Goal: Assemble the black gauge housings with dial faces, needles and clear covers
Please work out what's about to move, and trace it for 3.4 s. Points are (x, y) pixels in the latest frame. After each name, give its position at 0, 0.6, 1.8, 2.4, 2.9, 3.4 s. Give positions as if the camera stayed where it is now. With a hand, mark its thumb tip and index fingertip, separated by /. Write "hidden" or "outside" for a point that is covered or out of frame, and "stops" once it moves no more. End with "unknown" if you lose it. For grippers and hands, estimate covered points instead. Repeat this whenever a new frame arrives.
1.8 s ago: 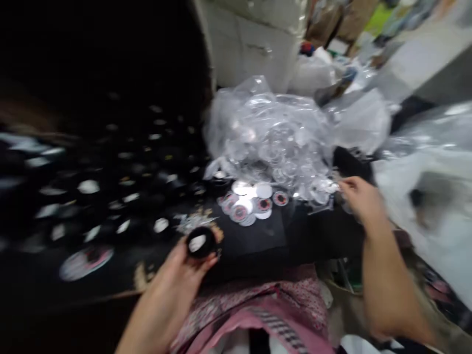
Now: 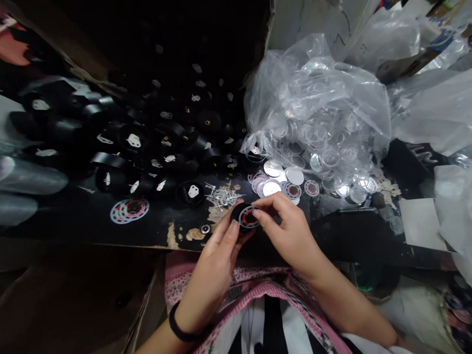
black gauge housing: (244, 217) (249, 222) (245, 234) (203, 218) (203, 226) (210, 214)
printed dial face: (249, 217) (251, 223) (246, 237) (203, 217) (203, 225) (210, 213)
left hand: (236, 218)/(239, 204) (241, 224)/(246, 211) (247, 237)/(246, 222) (207, 217)/(207, 209) (202, 225)/(205, 217) (208, 213)/(213, 206)
right hand: (257, 212)/(254, 210) (251, 216)/(262, 217) (250, 230)/(253, 222) (232, 208)/(237, 207) (241, 206)/(243, 208) (235, 213)/(240, 214)

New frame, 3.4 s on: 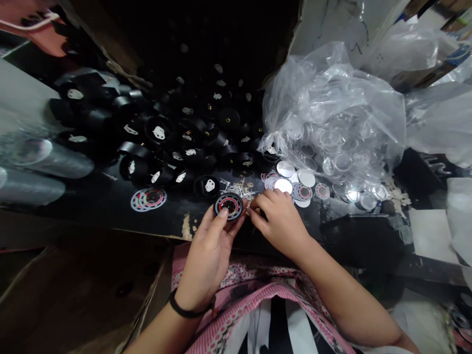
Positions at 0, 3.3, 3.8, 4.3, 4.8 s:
black gauge housing: (229, 207) (278, 218) (285, 223) (278, 216) (271, 215)
printed dial face: (229, 206) hidden (285, 222) (280, 215) (272, 215)
white gauge needle: (248, 207) hidden (284, 222) (278, 219) (271, 215)
left hand: (227, 206)/(231, 201) (281, 217)/(286, 217) (276, 218)/(281, 218) (279, 216)/(276, 207) (269, 213)/(267, 204)

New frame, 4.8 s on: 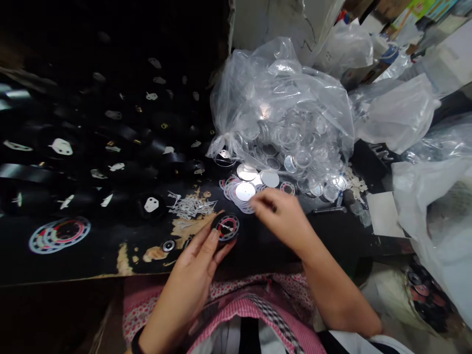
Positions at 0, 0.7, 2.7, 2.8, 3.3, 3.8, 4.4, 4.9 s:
black gauge housing: (150, 206) (150, 206) (150, 206) (150, 206) (191, 232) (202, 234) (201, 231) (214, 227)
printed dial face: hidden hidden hidden hidden hidden (243, 195) (227, 219) (211, 231)
left hand: (221, 227)/(224, 215) (216, 226)/(224, 221) (88, 320)/(44, 285) (125, 274)/(103, 241) (191, 247)/(167, 217) (194, 231)/(201, 220) (177, 232)/(198, 216) (200, 230)/(208, 213)
right hand: (252, 201)/(250, 201) (270, 165)/(272, 157) (202, 222)/(203, 231) (178, 244)/(183, 250) (184, 236)/(195, 229) (244, 201)/(242, 188) (224, 222)/(226, 209) (216, 223)/(215, 216)

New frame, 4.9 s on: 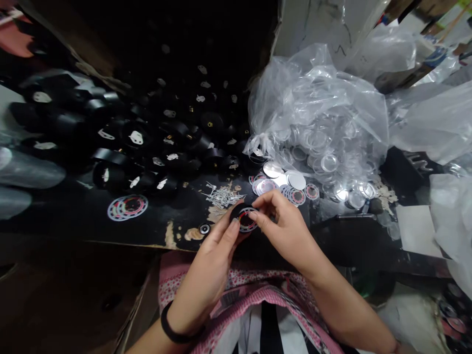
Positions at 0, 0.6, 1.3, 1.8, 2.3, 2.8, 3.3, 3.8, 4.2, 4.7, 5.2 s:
black gauge housing: (243, 218) (244, 233) (183, 232) (215, 218) (235, 212) (235, 218) (234, 220) (278, 224) (273, 224) (276, 224) (274, 216)
printed dial face: (247, 219) (245, 235) (182, 231) (215, 217) (236, 212) (238, 221) (234, 219) (277, 224) (272, 224) (276, 224) (274, 216)
white gauge needle: hidden hidden hidden (240, 212) (240, 216) (240, 223) (232, 221) (277, 224) (276, 224) (275, 224) (274, 217)
thin metal press tool: (356, 215) (356, 215) (356, 215) (356, 215) (356, 215) (356, 215) (356, 215) (317, 217) (281, 217) (312, 213) (356, 211)
left hand: (238, 217)/(243, 204) (248, 233)/(248, 219) (185, 227)/(188, 219) (215, 216)/(220, 207) (239, 215)/(238, 202) (242, 221)/(237, 212) (237, 219)/(238, 211) (269, 217)/(278, 220) (275, 219)/(278, 219) (270, 218)/(278, 220) (266, 210)/(274, 209)
right hand: (251, 213)/(251, 207) (253, 225)/(250, 218) (219, 213)/(223, 213) (240, 217)/(245, 221) (245, 216)/(247, 222) (245, 221)/(248, 229) (282, 217)/(291, 233) (336, 208)/(338, 211) (301, 226)/(298, 245) (336, 212)/(334, 221) (362, 210)/(349, 208)

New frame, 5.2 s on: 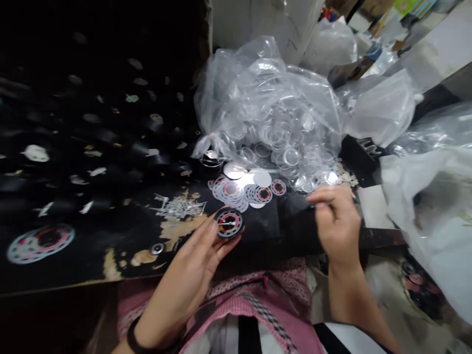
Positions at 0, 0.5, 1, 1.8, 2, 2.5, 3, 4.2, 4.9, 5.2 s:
black gauge housing: (228, 223) (219, 229) (213, 235) (214, 234) (208, 237) hidden hidden hidden hidden hidden
black gauge housing: (90, 209) (90, 209) (90, 209) (90, 209) (90, 209) (90, 209) (171, 235) (192, 237) (193, 223) (203, 223)
printed dial face: (229, 223) (219, 229) (213, 234) hidden hidden hidden hidden hidden hidden hidden
printed dial face: hidden hidden hidden hidden hidden hidden hidden (229, 201) (220, 211) (199, 224)
white gauge needle: (228, 224) (220, 230) (212, 235) hidden hidden hidden hidden hidden hidden hidden
clear round cover: hidden hidden (285, 160) (218, 234) (212, 238) hidden hidden hidden hidden hidden
left hand: (216, 220)/(229, 215) (219, 227)/(221, 224) (218, 229)/(217, 226) (226, 236)/(222, 214) (221, 237)/(217, 214) (96, 260)/(58, 229) (141, 249)/(159, 224) (172, 230)/(193, 219) (160, 216)/(190, 205) (186, 223)/(200, 211)
right hand: (314, 202)/(303, 201) (227, 224)/(226, 229) (284, 162)/(288, 150) (213, 202)/(221, 220) (204, 205)/(213, 225) (161, 252)/(162, 255) (171, 250)/(161, 233) (227, 204)/(230, 186) (226, 199)/(228, 204) (205, 216)/(205, 215)

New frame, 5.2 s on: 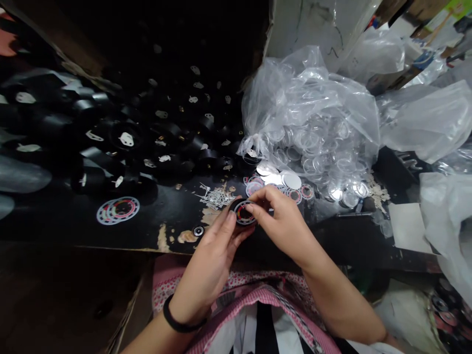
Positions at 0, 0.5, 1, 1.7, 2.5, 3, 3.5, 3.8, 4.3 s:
black gauge housing: (243, 212) (242, 227) (176, 230) (206, 217) (222, 219) (232, 216) (262, 221) (280, 219) (279, 219)
printed dial face: (246, 212) (243, 228) (175, 230) (205, 216) (227, 221) (237, 217) (262, 220) (280, 218) (278, 218)
white gauge needle: hidden hidden hidden (232, 212) (236, 217) (238, 220) (267, 219) (280, 218) (278, 219)
thin metal press tool: (355, 214) (355, 214) (355, 214) (355, 214) hidden hidden (353, 206) (309, 217) (307, 220)
left hand: (236, 209)/(244, 201) (246, 225)/(247, 210) (177, 227)/(181, 221) (204, 215)/(206, 202) (229, 225)/(230, 207) (233, 219)/(237, 199) (268, 217)/(270, 215) (272, 213)/(282, 217) (275, 214)/(280, 216)
right hand: (250, 206)/(251, 206) (248, 219)/(253, 214) (209, 210)/(212, 210) (233, 215)/(236, 221) (238, 221)/(240, 233) (251, 221)/(262, 234) (363, 209)/(361, 205) (316, 212)/(311, 220) (297, 230)/(303, 248)

